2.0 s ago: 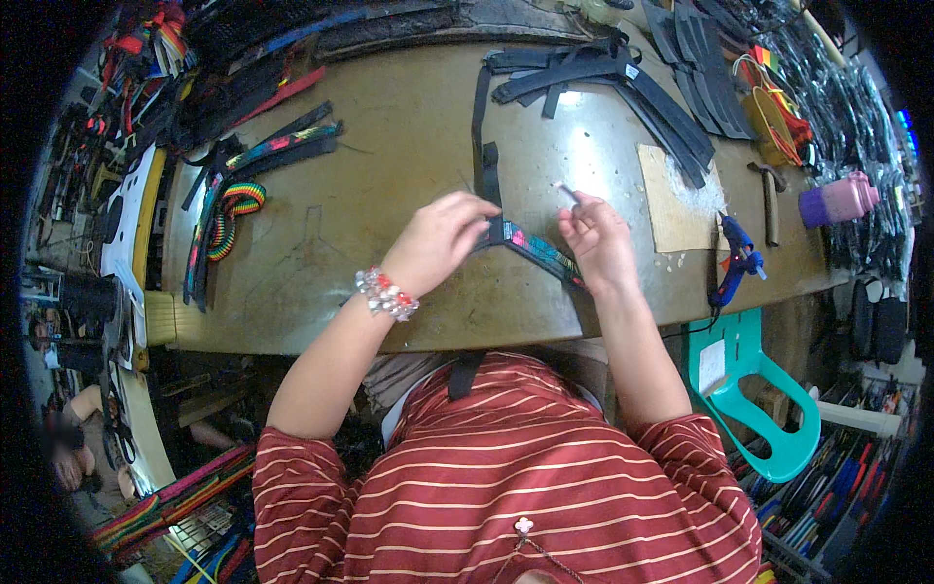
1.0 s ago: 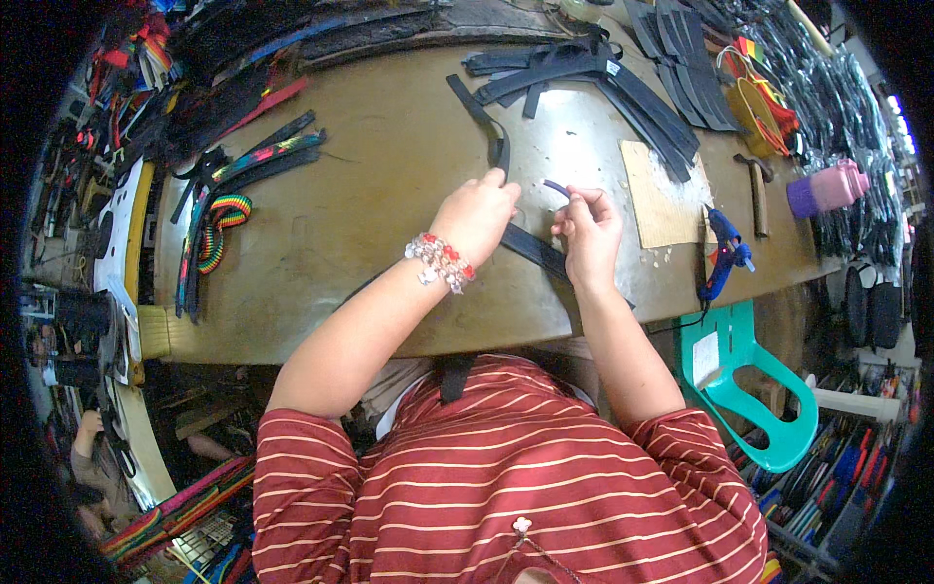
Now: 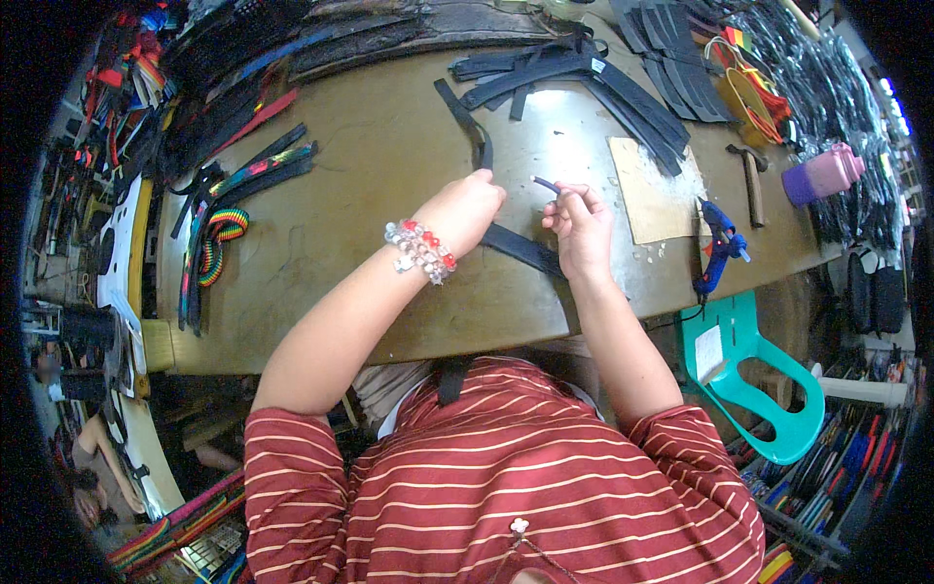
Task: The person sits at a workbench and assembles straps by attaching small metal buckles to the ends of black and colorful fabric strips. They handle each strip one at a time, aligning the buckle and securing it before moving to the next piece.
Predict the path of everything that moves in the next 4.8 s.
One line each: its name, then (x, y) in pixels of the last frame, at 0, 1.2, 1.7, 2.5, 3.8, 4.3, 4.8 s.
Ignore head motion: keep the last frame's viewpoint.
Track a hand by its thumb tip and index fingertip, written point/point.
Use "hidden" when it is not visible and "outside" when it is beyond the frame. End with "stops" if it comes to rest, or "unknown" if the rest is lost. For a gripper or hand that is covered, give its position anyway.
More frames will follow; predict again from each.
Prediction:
small purple stick with glowing tip: (549, 185) (523, 198) (515, 238) (537, 218) (258, 368) (500, 237) (524, 213)
Y-shaped black strap with pink and teal pattern: (483, 231) (483, 237) (492, 233) (489, 230) (562, 54) stops
Y-shaped black strap with rainbow pattern: (207, 191) (207, 191) (207, 191) (207, 191) (482, 249) stops
left hand: (493, 217)/(490, 212) (477, 238)/(478, 227) (484, 239)/(482, 232) (473, 256)/(456, 233) (474, 249)/(475, 228) (470, 228)/(462, 230) (475, 265)/(477, 250)
right hand: (563, 192)/(556, 186) (538, 202)/(534, 199) (525, 243)/(529, 237) (550, 212)/(540, 206) (262, 351)/(255, 349) (514, 241)/(515, 237) (539, 215)/(535, 214)

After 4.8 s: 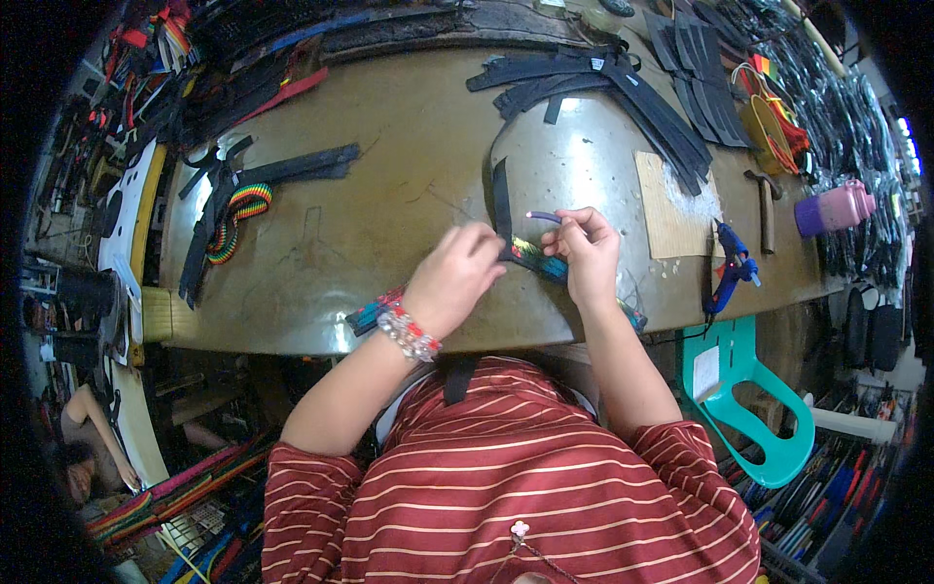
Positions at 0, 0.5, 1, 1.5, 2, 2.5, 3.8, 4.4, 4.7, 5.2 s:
small purple stick with glowing tip: (546, 216) (514, 257) (661, 203) (809, 263) (549, 210) (559, 209) (586, 205) (520, 257) (613, 60) (478, 25)
Y-shaped black strap with rainbow pattern: (506, 248) (501, 249) (507, 246) (537, 211) (514, 238) (513, 238) (506, 239) (483, 222) (592, 22) (595, 37)
left hand: (494, 263)/(497, 248) (490, 258)/(486, 251) (516, 237)/(517, 223) (500, 208)/(507, 213) (515, 219)/(505, 213) (522, 255)/(516, 252) (519, 232)/(499, 223) (467, 244)/(451, 234) (235, 194)/(236, 175) (226, 209)/(218, 174)
right hand: (560, 220)/(557, 218) (527, 259)/(532, 254) (675, 218)/(665, 197) (810, 277)/(810, 257) (560, 214)/(557, 213) (575, 214)/(570, 209) (602, 214)/(593, 204) (541, 246)/(534, 239) (630, 54)/(629, 59) (509, 15)/(505, 3)

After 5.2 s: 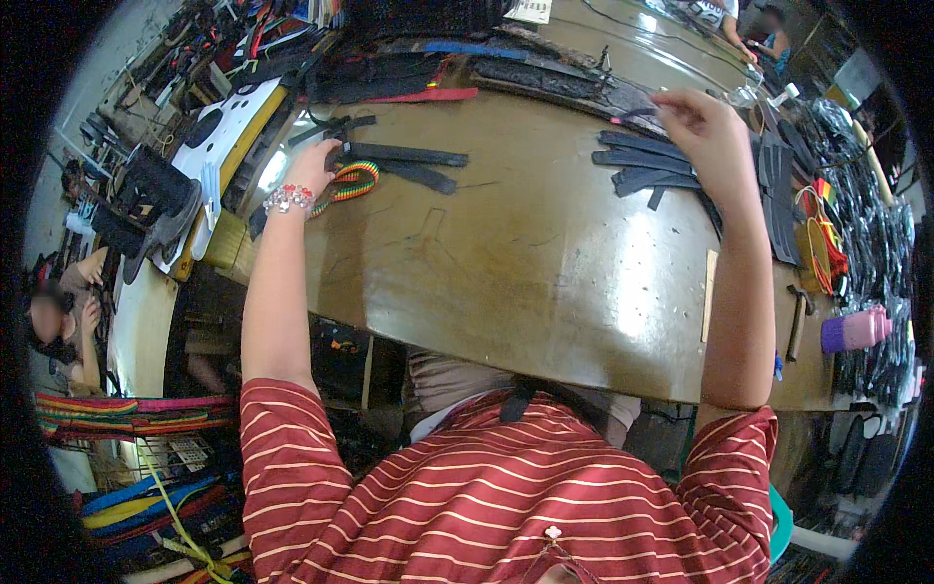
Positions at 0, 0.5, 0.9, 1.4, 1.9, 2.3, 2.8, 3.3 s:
small purple stick with glowing tip: (636, 114) (306, 322) (485, 287) (637, 257) (611, 264) (597, 275) (602, 270) (603, 282)
Y-shaped plain black strap: (341, 150) (552, 256) (589, 283) (586, 282) (585, 284) (588, 285) (597, 280) (588, 282)
left hand: (331, 175)/(335, 141) (538, 274)/(546, 254) (572, 272)/(556, 250) (585, 230)/(570, 233) (577, 281)/(570, 270) (571, 275)/(565, 273) (580, 274)/(579, 274) (560, 276)/(555, 272)
right hand: (662, 116)/(660, 103) (318, 296)/(315, 284) (334, 317)/(329, 309) (645, 278)/(641, 265) (624, 274)/(621, 266) (609, 282)/(608, 275) (617, 276)/(612, 270) (621, 285)/(614, 278)

